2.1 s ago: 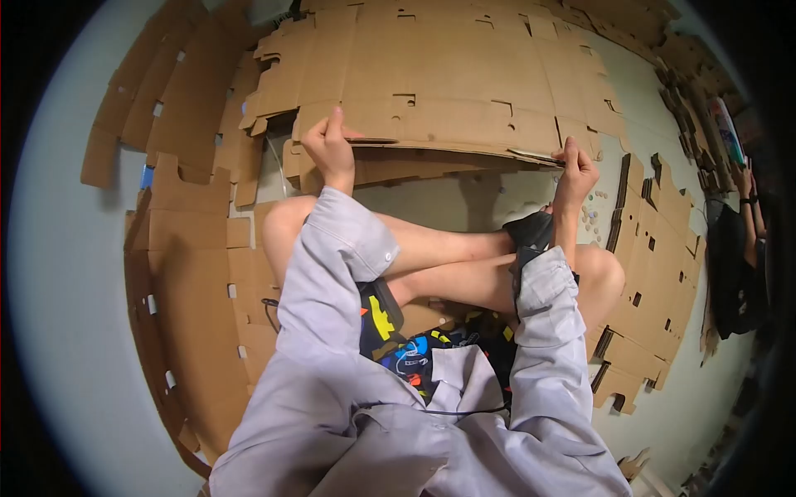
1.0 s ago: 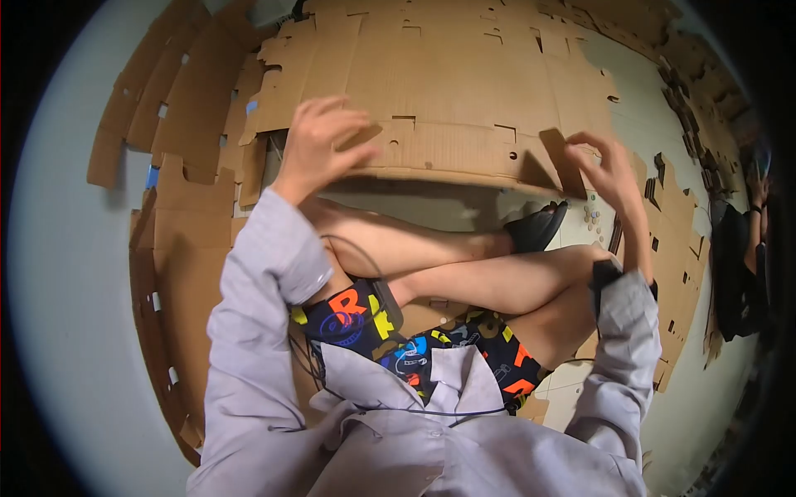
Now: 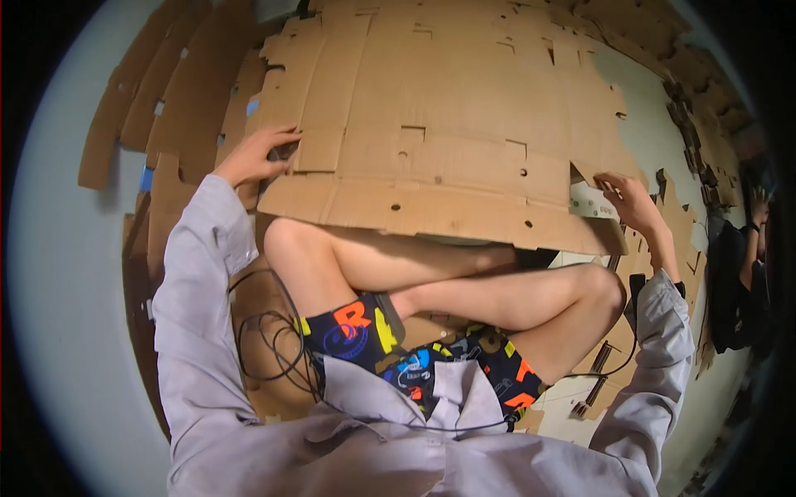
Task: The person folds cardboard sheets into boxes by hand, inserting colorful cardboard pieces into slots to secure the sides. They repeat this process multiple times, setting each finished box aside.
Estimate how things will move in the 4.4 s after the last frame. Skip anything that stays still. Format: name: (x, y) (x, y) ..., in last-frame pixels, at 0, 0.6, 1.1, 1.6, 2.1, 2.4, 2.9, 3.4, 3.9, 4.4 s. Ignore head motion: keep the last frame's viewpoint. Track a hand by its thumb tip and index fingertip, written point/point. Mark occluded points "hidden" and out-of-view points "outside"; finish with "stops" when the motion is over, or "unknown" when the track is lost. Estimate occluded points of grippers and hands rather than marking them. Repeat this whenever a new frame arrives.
die-cut cardboard box sheet with colorful printed side: (454, 89) (460, 93) (464, 98) (460, 81) (455, 81) (450, 73) (447, 69) (446, 75) (457, 82) (452, 78)
left hand: (284, 170)/(299, 133) (306, 150)/(299, 134) (321, 107)/(295, 96) (249, 125)/(254, 126) (242, 117)/(244, 125) (226, 102)/(235, 101) (238, 33)/(270, 31) (344, 100)/(327, 65) (300, 58)/(281, 56) (346, 97)/(319, 54)
right hand: (608, 193)/(600, 175) (582, 143)/(586, 125) (587, 150)/(610, 139) (641, 166)/(645, 171) (649, 137)/(647, 129) (595, 121)/(622, 101) (561, 125)/(583, 101) (523, 140)/(552, 112) (578, 121)/(609, 119) (552, 150)/(590, 104)

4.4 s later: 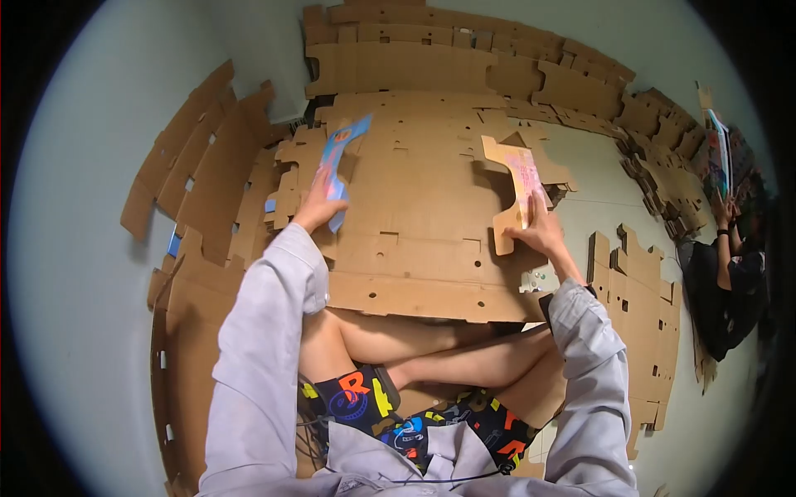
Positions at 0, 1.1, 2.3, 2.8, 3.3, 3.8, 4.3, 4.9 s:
die-cut cardboard box sheet with colorful printed side: (429, 186) (438, 242) (439, 247) (443, 221) (564, 118) (447, 188) (447, 179) (432, 185)
left hand: (350, 205)/(328, 167) (346, 259)/(319, 214) (358, 258)/(326, 220) (323, 217)/(305, 187) (202, 115)/(208, 93) (334, 236)/(317, 206) (395, 282)/(392, 273) (413, 237)/(392, 207)
right hand: (508, 234)/(536, 190) (525, 272)/(548, 233) (521, 271)/(539, 244) (570, 217)/(575, 199) (674, 175)/(664, 160) (484, 350)/(472, 317) (511, 273)/(516, 260) (464, 227)/(478, 206)

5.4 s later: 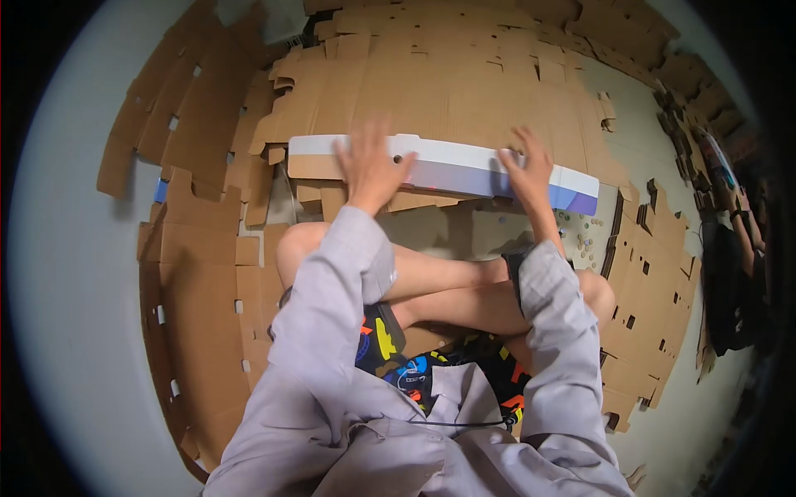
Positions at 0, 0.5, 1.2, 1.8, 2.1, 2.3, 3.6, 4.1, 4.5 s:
die-cut cardboard box sheet with colorful printed side: (454, 87) (467, 104) (464, 107) (470, 95) (468, 105) (466, 108) (444, 121) (445, 117) (452, 116)
left hand: (410, 155)/(378, 119) (324, 155)/(283, 154) (361, 127)/(358, 143) (394, 127)/(377, 105) (310, 114)/(316, 95) (288, 150)/(301, 112) (320, 153)/(312, 114) (322, 151)/(313, 118) (252, 160)/(244, 163)
right hand: (500, 154)/(519, 131) (596, 212)/(634, 225) (570, 167)/(556, 185) (544, 155)/(556, 155) (596, 170)/(589, 162) (587, 206)/(594, 168) (553, 163)/(569, 137) (549, 164)/(561, 136) (608, 166)/(619, 172)

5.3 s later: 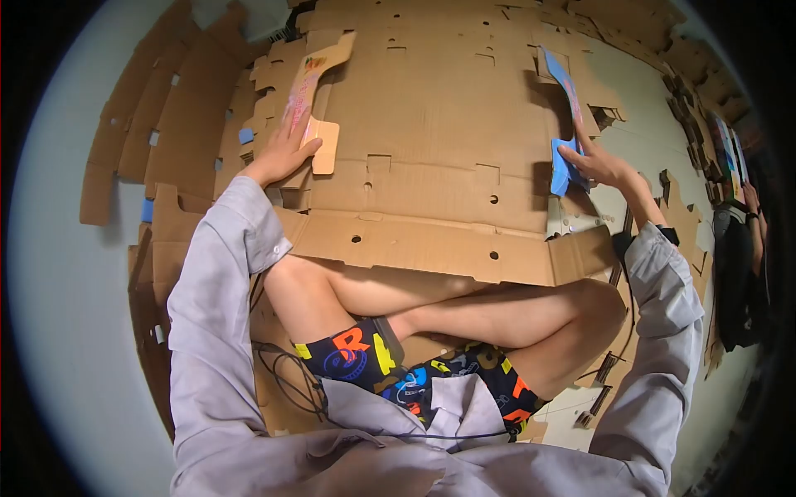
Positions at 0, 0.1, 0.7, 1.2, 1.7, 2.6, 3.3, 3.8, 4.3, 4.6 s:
die-cut cardboard box sheet with colorful printed side: (438, 106) (438, 108) (441, 111) (445, 109) (580, 79) (658, 300) (668, 313) (660, 301) (661, 300) (663, 289)
left hand: (319, 143)/(310, 108) (321, 147)/(308, 114) (324, 149)/(311, 118) (320, 147)/(293, 108) (265, 60)/(256, 7) (417, 219)/(424, 193) (419, 220)/(424, 192) (420, 212)/(421, 191) stops
right hand: (559, 150)/(570, 119) (552, 156)/(571, 121) (541, 158)/(566, 124) (563, 165)/(602, 130) (723, 273)/(731, 257) (633, 393)/(633, 392) (625, 432)/(639, 429) (621, 411)/(627, 407) (578, 353)/(612, 350) (575, 353)/(609, 348)

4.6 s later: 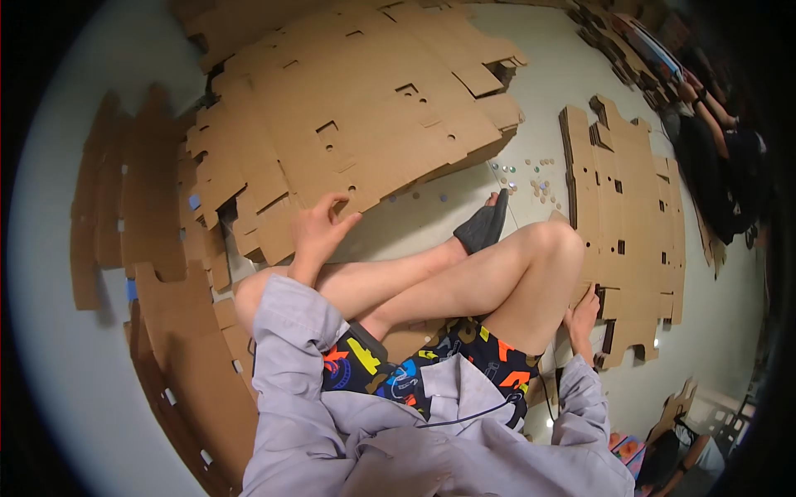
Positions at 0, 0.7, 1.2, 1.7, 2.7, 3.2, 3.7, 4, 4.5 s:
die-cut cardboard box sheet with colorful printed side: (354, 87) (327, 77) (303, 96) (271, 174) (321, 112) (324, 93) (332, 101) (330, 111) (298, 93)
left hand: (355, 219)/(342, 202) (326, 210)/(314, 177) (269, 200)/(266, 193) (237, 306)/(235, 299) (327, 138)/(308, 137) (323, 140)/(307, 137) (339, 151)/(317, 133) (339, 151)/(322, 130) (262, 169)/(223, 158)
right hand: (562, 302)/(595, 285) (417, 161)/(423, 129) (407, 134)/(431, 115) (394, 256)/(432, 236) (366, 108)/(396, 112) (374, 99)/(392, 97) (368, 128)/(382, 104) (367, 131)/(377, 106) (395, 108)/(420, 80)

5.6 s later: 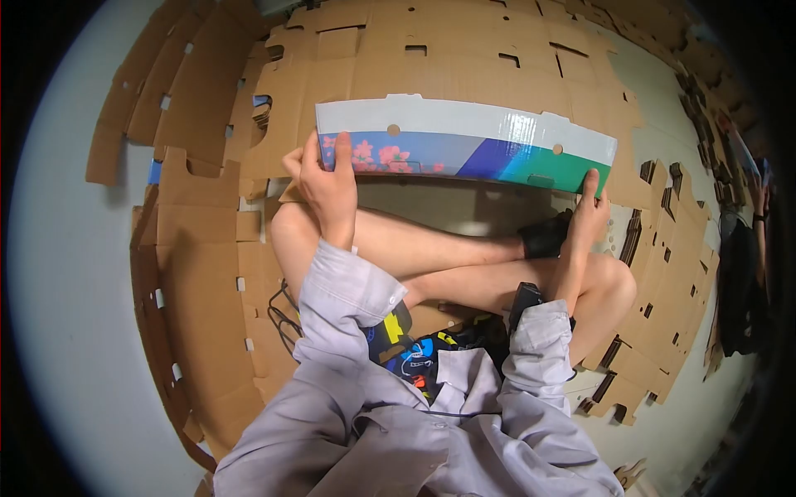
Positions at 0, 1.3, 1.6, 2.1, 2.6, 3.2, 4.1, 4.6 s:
die-cut cardboard box sheet with colorful printed side: (463, 52) (461, 53) (470, 56) (469, 77) (471, 67) (475, 92) stops
left hand: (338, 134)/(322, 135) (337, 137)/(347, 144) (342, 136)/(355, 141) (357, 151)/(346, 130) (316, 150)/(312, 134) (300, 166)/(316, 139) (331, 112)/(317, 87) (338, 114)/(345, 85)
right hand: (591, 168)/(582, 179) (586, 184)/(585, 186) (587, 186)/(587, 189) (574, 191)/(586, 189) (610, 199)/(605, 184) (608, 225)/(602, 172) (590, 140)/(609, 123) (588, 152)/(592, 119)

